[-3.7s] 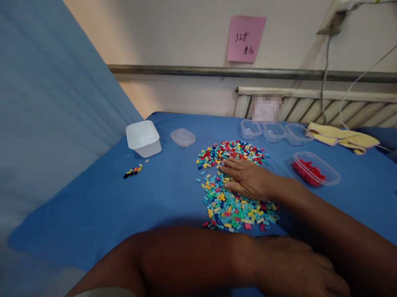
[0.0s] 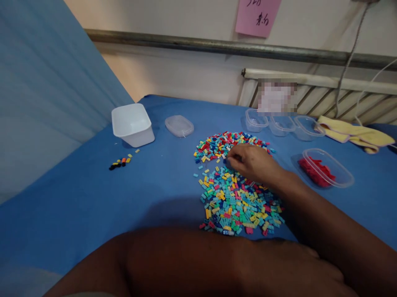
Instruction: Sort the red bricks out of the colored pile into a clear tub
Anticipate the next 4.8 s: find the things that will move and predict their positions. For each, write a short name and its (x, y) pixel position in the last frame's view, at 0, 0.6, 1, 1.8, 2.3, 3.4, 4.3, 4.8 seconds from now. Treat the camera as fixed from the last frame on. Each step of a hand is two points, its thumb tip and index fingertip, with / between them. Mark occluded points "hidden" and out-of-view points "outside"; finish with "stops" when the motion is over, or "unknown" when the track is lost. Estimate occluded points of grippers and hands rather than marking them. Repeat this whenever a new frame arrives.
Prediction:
right hand: (232, 158)/(230, 161) (236, 157)/(233, 159) (243, 152)/(235, 149) (317, 160)/(317, 157) (267, 165)/(262, 165) (279, 162)/(267, 154) (269, 154)/(261, 153) (270, 155)/(263, 155)

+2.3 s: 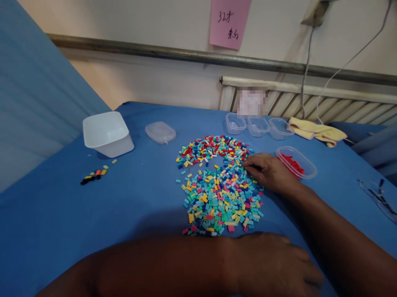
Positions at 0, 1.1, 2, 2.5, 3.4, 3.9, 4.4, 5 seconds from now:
right hand: (247, 167)/(243, 166) (258, 163)/(247, 156) (249, 156)/(242, 155) (250, 157)/(245, 157) (245, 162)/(242, 165) (261, 154)/(256, 154) (288, 153)/(287, 155) (222, 182)/(221, 156)

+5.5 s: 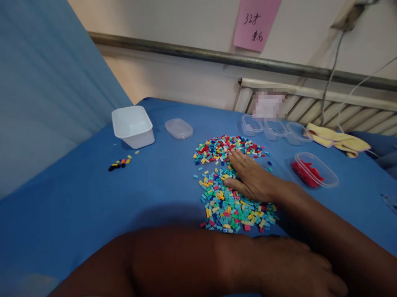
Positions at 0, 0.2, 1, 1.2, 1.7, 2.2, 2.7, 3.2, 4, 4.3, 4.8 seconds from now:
right hand: (224, 184)/(226, 155) (212, 195)/(209, 161) (236, 182)/(233, 159) (248, 182)/(245, 159) (235, 185)/(231, 159) (228, 217)/(217, 180) (259, 159)/(252, 159) (260, 168)/(253, 165) (251, 164)/(247, 167) (259, 158)/(254, 160) (319, 165)/(314, 162)

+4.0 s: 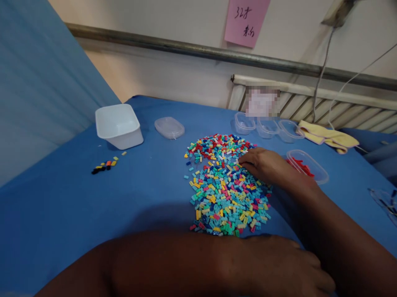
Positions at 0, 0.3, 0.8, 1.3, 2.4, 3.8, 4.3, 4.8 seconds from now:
right hand: (243, 164)/(240, 166) (251, 157)/(246, 159) (310, 163)/(305, 160) (250, 152)/(246, 155) (252, 159)/(247, 160) (256, 161)/(254, 161) (264, 155)/(259, 155) (259, 156)/(254, 156)

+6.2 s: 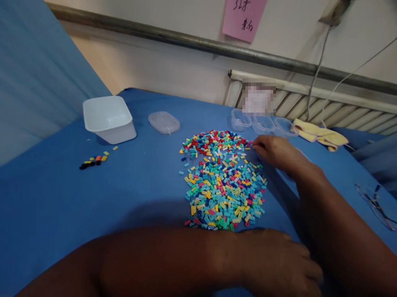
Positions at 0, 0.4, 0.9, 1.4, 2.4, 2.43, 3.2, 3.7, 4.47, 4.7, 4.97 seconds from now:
left hand: outside outside/(301, 292) outside outside outside outside outside outside outside outside outside
right hand: (257, 147)/(256, 149) (299, 153)/(301, 158) (239, 152)/(234, 154) (237, 157)/(235, 160) (223, 162)/(221, 166) (223, 162)/(221, 166) (303, 160)/(299, 157) (226, 162)/(220, 164) (217, 161)/(211, 159) (215, 154)/(210, 154) (216, 154)/(210, 151)

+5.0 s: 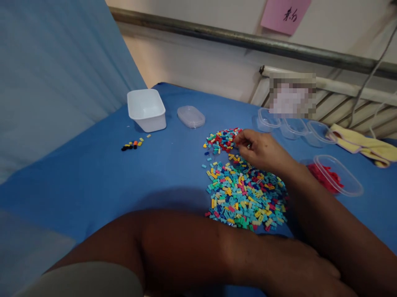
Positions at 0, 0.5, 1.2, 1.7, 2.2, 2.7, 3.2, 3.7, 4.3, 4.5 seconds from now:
right hand: (239, 150)/(233, 146) (233, 154)/(225, 153) (239, 162)/(232, 164) (237, 157)/(230, 158) (271, 151)/(263, 147) (345, 171)/(339, 165) (265, 192)/(263, 166) (258, 219)/(249, 178) (268, 194)/(259, 166) (269, 192)/(260, 164)

